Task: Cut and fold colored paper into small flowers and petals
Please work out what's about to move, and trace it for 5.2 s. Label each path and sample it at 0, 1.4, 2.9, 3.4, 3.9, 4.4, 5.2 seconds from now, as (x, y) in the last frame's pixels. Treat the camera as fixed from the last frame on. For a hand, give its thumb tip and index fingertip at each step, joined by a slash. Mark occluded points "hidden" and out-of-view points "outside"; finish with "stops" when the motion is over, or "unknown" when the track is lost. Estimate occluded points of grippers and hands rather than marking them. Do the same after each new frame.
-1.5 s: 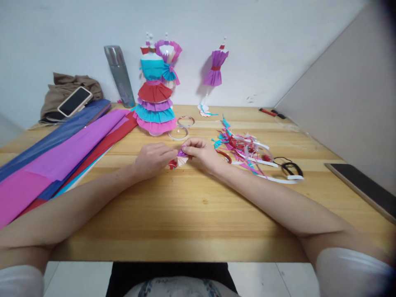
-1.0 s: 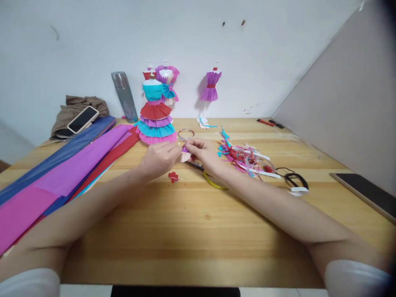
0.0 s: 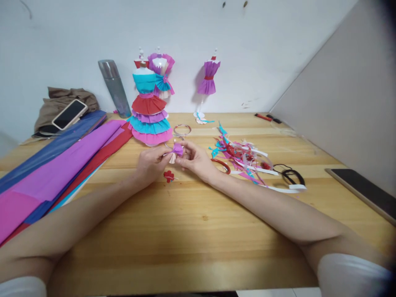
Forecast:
small pleated purple and pale pink paper piece: (176, 152) (174, 150) (180, 159) (180, 162) (181, 160) (180, 160) (179, 156)
left hand: (170, 153)/(174, 155) (171, 151)/(171, 153) (177, 160)/(179, 157) (176, 159)/(179, 157) (177, 161)/(179, 159) (177, 159)/(178, 159) (174, 157)/(176, 156)
right hand: (172, 162)/(173, 148) (178, 162)/(174, 163) (180, 152)/(182, 155) (183, 155)/(184, 157) (180, 162)/(178, 158) (178, 161)/(182, 162) (173, 169)/(171, 145)

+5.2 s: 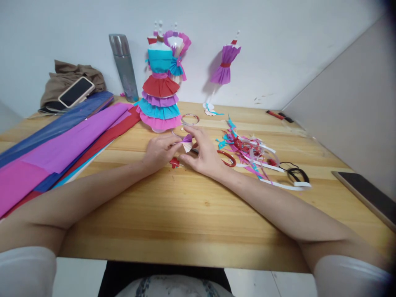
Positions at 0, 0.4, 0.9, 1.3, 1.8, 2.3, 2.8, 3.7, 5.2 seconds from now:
small pleated purple and pale pink paper piece: (187, 143) (187, 147) (188, 141) (183, 137) (185, 141) (185, 142) (184, 138) (186, 144) (183, 154)
left hand: (181, 143)/(183, 143) (182, 147)/(182, 148) (184, 144)/(184, 147) (181, 141)/(179, 147) (182, 145)/(180, 148) (182, 145)/(181, 149) (183, 144)/(181, 147) (186, 147)/(182, 151) (180, 153)/(169, 150)
right hand: (179, 155)/(180, 130) (184, 150)/(182, 146) (185, 146)/(185, 133) (183, 148)/(182, 136) (184, 144)/(189, 146) (186, 144)/(191, 145) (186, 142)/(189, 142) (188, 145)/(191, 146) (183, 154)/(181, 155)

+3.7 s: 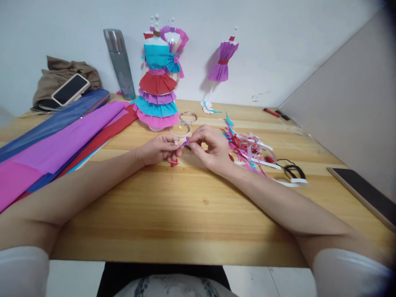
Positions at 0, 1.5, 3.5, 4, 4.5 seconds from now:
small pleated purple and pale pink paper piece: (184, 142) (179, 153) (176, 152) (174, 152) (179, 152)
left hand: (183, 145)/(179, 150) (177, 152)/(167, 149) unknown
right hand: (186, 144)/(188, 144) (181, 152)/(178, 154) (181, 152)/(178, 152) (176, 153)/(177, 153) (188, 141)/(178, 136)

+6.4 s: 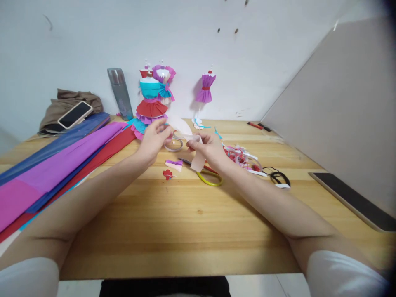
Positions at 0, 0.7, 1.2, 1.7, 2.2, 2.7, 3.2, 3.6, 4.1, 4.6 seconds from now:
pale pink crepe paper strip: (189, 137) (185, 145) (185, 153) (185, 155) (184, 153) (188, 149) (189, 141) stops
left hand: (172, 127)/(171, 121) (187, 138)/(179, 145) (187, 142)/(181, 148) (186, 144)/(182, 147) (184, 137)/(180, 142) (188, 130)/(188, 130) (179, 127)/(181, 131) (187, 141)/(184, 135) (185, 137)/(180, 138) (184, 138)/(179, 140)
right hand: (187, 142)/(189, 144) (187, 140)/(191, 143) (184, 143)/(189, 145) (188, 140)/(195, 145) (187, 138)/(193, 144) (193, 135)/(195, 132) (191, 138)/(194, 135) (189, 139)/(194, 137) (188, 136)/(194, 140) (186, 140)/(191, 142)

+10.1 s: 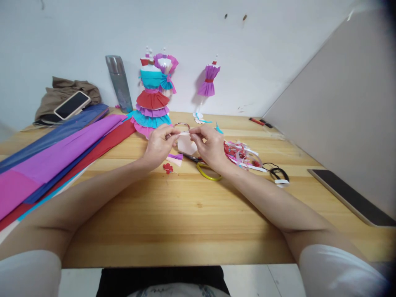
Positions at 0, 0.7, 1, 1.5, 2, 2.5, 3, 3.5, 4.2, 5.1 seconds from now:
pale pink crepe paper strip: (186, 141) (187, 137) (186, 135) stops
left hand: (178, 135)/(181, 135) (184, 133)/(180, 133) (184, 132)/(180, 131) (183, 133)/(179, 132) (181, 134)/(178, 133) (184, 133)/(179, 132) (190, 139)/(182, 137) (184, 135)/(180, 135) (185, 137)/(179, 136) (181, 135)/(182, 131)

